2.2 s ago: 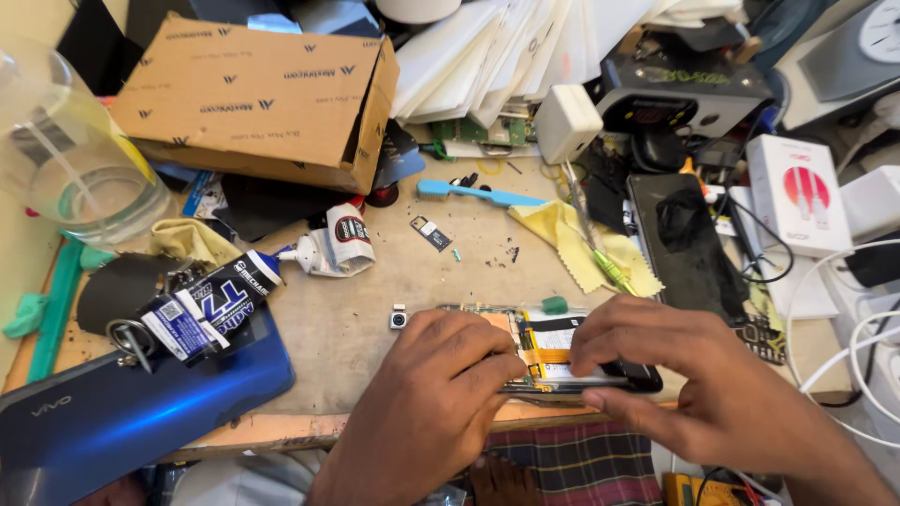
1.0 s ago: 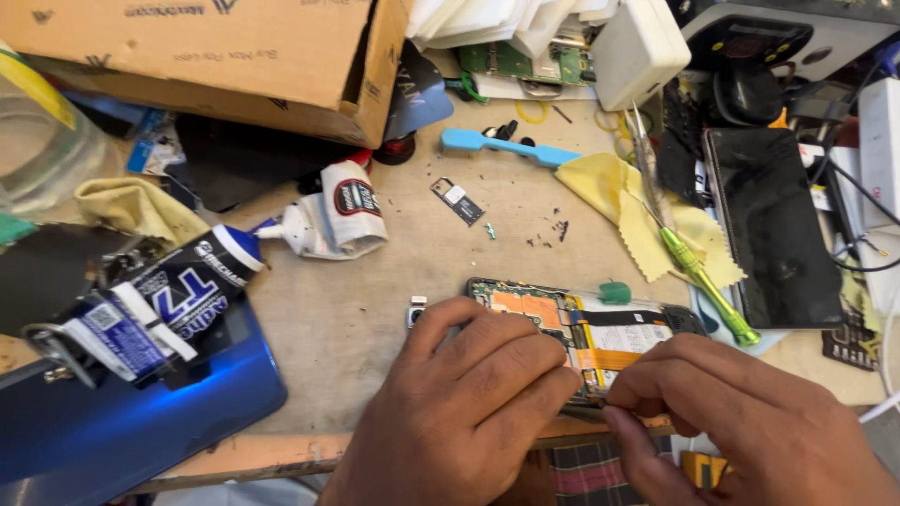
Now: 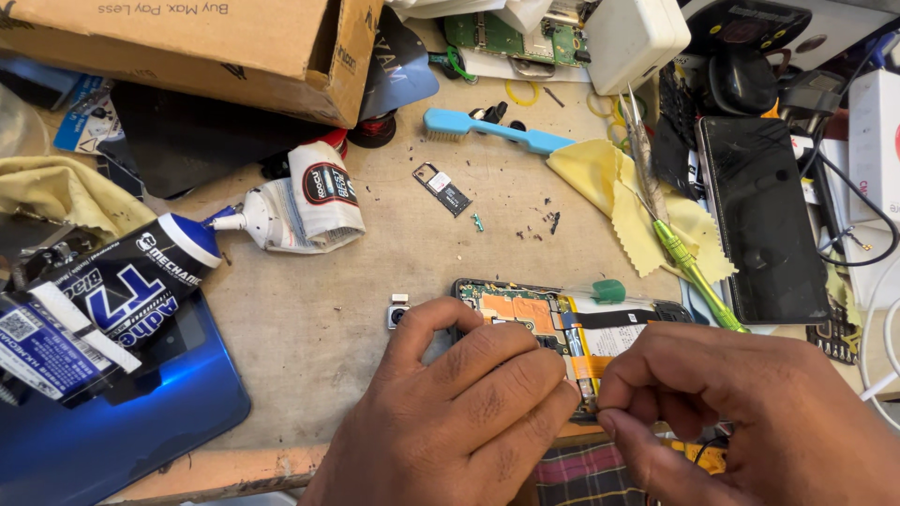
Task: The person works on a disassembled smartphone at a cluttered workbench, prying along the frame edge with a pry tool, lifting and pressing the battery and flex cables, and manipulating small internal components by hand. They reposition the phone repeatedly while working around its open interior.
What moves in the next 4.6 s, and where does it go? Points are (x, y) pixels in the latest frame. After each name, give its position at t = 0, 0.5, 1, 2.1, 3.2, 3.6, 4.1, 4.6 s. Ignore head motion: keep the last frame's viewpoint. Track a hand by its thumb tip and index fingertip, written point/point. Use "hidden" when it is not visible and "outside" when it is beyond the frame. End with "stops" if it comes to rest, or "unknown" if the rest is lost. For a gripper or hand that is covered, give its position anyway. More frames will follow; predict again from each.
opened smartphone with exposed battery: (574, 351) (574, 352) (576, 356) (583, 350) (610, 337) (621, 329) stops
left hand: (550, 433)/(564, 394) (562, 427)/(568, 394) (586, 437)/(606, 421) (589, 429)/(610, 410) (599, 412)/(628, 361) (612, 375)/(630, 344) stops
right hand: (616, 437)/(634, 408) (630, 429)/(642, 417) (637, 431)/(647, 406) (651, 432)/(641, 391) (652, 406)/(664, 367) (657, 398)/(677, 355) (661, 394)/(669, 354) (661, 399)/(668, 359)

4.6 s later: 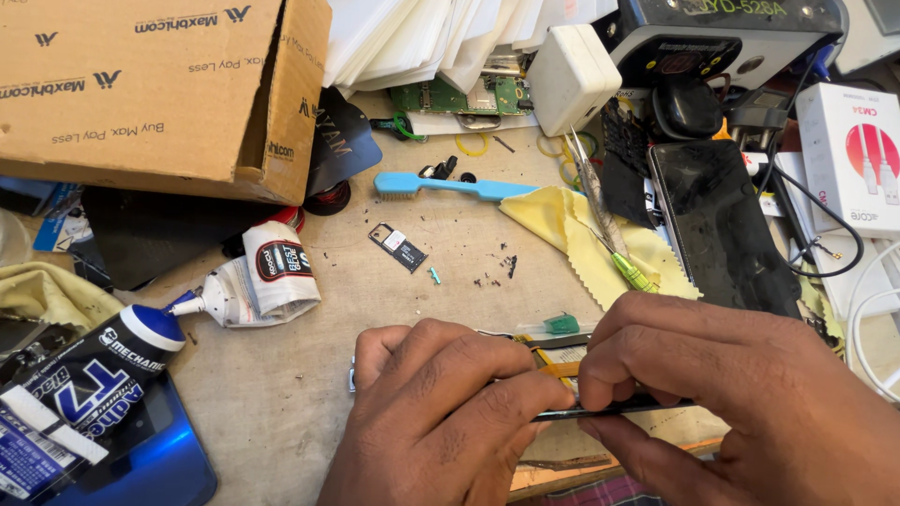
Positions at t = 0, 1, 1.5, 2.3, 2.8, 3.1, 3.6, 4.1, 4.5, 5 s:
left hand: (540, 431)/(553, 398) (535, 426)/(560, 393) (536, 421)/(560, 393) (528, 427)/(548, 401) (531, 439)/(546, 413) (528, 455)/(542, 419) (535, 446)/(545, 412) (531, 424)/(541, 389) (529, 416)/(543, 380) (540, 415)/(549, 381)
right hand: (609, 444)/(609, 402) (606, 432)/(603, 389) (602, 429)/(598, 387) (595, 435)/(593, 388) (596, 439)/(608, 403) (592, 446)/(608, 410) (593, 443)/(597, 406) (590, 427)/(598, 391) (594, 419)/(595, 380) (595, 421)/(596, 381)

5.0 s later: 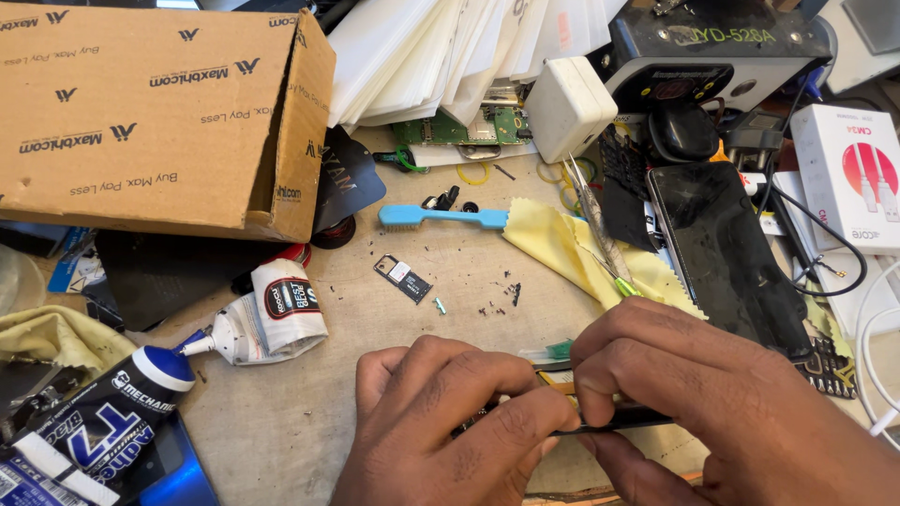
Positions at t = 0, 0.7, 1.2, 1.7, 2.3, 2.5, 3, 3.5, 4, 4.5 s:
opened smartphone with exposed battery: (560, 396) (572, 395) (556, 432) (559, 439) (562, 426) (562, 427) (578, 442) (578, 421) (562, 396) (558, 380)
metal tweezers with wrapped handle: (591, 215) (591, 215) (591, 215) (591, 215) (591, 215) (591, 215) (609, 208) (754, 157) (662, 432) (644, 412)
green precision screwdriver: (626, 288) (626, 288) (662, 326) (640, 296) (675, 314) stops
left hand: (552, 451)/(560, 418) (552, 453)/(552, 410) outside/(541, 503) outside/(536, 505) (524, 503)/(534, 502) (531, 489)/(536, 498) outside/(553, 504) (536, 486)/(556, 456) (552, 451)/(549, 415) (576, 431)/(548, 389)
right hand: (608, 454)/(607, 414) (606, 448)/(616, 399) (628, 366)/(617, 338) (641, 328)/(632, 272) (802, 244)/(784, 259) (655, 271)/(650, 274) (608, 251)/(602, 186) (759, 148)/(747, 85) (703, 463)/(672, 417) (674, 431)/(660, 398)

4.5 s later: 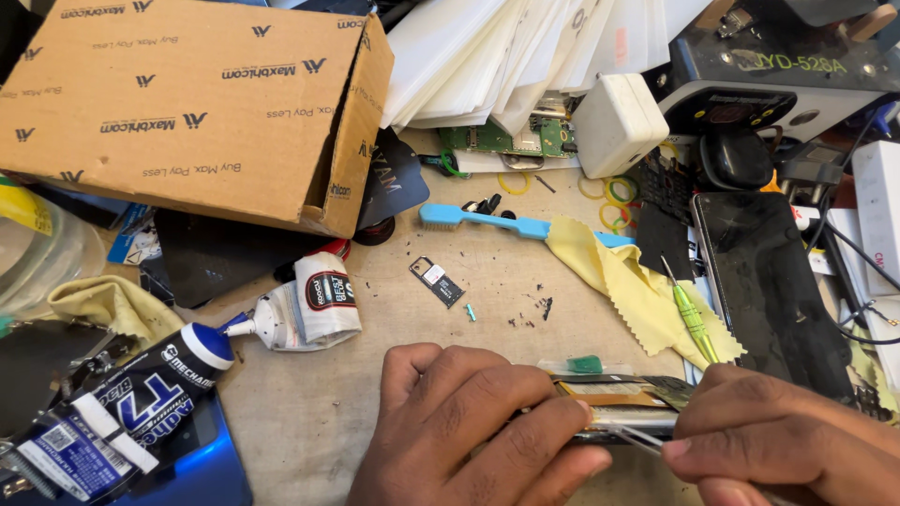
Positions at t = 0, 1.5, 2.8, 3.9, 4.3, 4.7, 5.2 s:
left hand: (596, 461)/(573, 417) (602, 463)/(575, 418) (599, 472)/(580, 425) (604, 466)/(586, 432) (602, 462)/(583, 424) stops
right hand: (699, 474)/(687, 439) (697, 478)/(691, 442) (694, 454)/(687, 443) (692, 451)/(685, 447) (698, 449)/(689, 440) (697, 459)/(682, 446) (690, 460)/(679, 438)

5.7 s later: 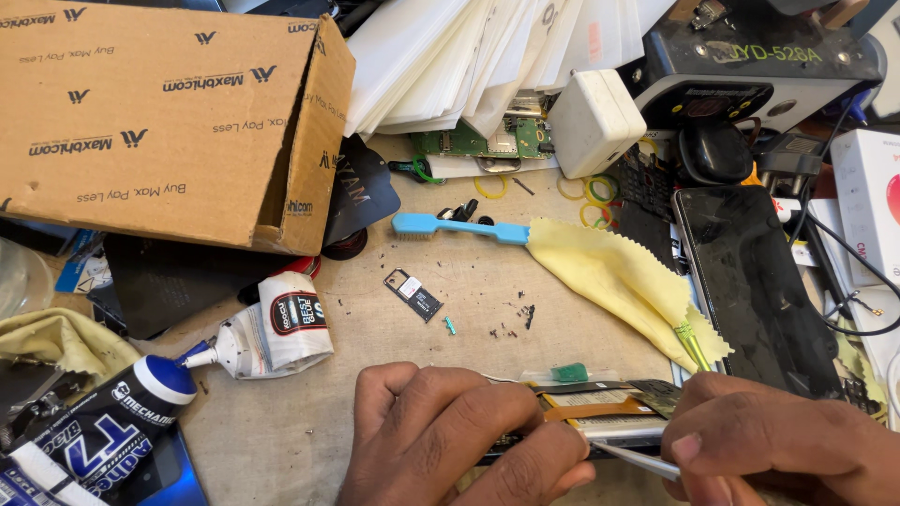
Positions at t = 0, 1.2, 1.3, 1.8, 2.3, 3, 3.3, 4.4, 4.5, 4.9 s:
opened smartphone with exposed battery: (570, 413) (570, 409) (570, 409) (568, 409) (568, 411) (570, 410) (570, 412) (557, 444) stops
metal tweezers with wrapped handle: (667, 469) (662, 468) (662, 469) (659, 468) (660, 464) (657, 470) (691, 454) outside outside outside
left hand: (594, 490)/(574, 446) (593, 478)/(571, 440) (593, 481)/(570, 443) (588, 467)/(563, 434) (586, 472)/(554, 435) (582, 480)/(566, 440) (583, 475)/(559, 438) outside outside outside
right hand: (687, 475)/(678, 446) (683, 472)/(672, 445) (687, 479)/(673, 445) (685, 481)/(667, 446) (704, 485)/(668, 449) (679, 482)/(667, 452) (705, 467)/(689, 418) outside outside outside

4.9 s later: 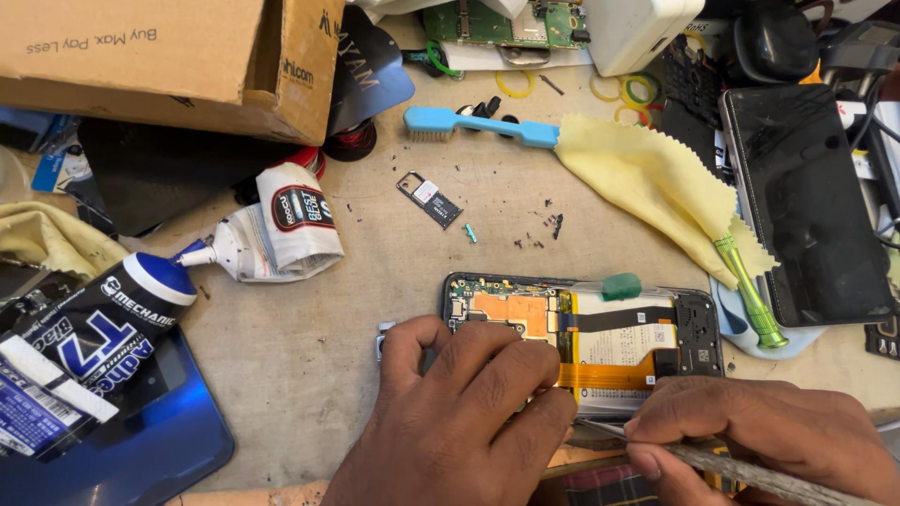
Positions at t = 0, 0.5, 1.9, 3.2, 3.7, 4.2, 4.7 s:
opened smartphone with exposed battery: (581, 347) (578, 344) (578, 344) (586, 357) (616, 361) (616, 353) (608, 352)
metal tweezers with wrapped handle: (699, 458) (696, 454) (708, 459) (868, 403) (710, 473) (637, 481) (633, 476)
left hand: (550, 442)/(555, 409) (546, 439)/(554, 406) (565, 434)/(554, 407) (559, 447)/(572, 315) (612, 457)/(581, 324) (598, 435)/(590, 327) (592, 433)/(587, 327)
right hand: (639, 452)/(651, 433) (637, 447)/(652, 430) (645, 448)/(660, 432) (772, 441)/(798, 348) (692, 490)/(681, 421) (633, 502)/(629, 448) (633, 503)/(635, 457)

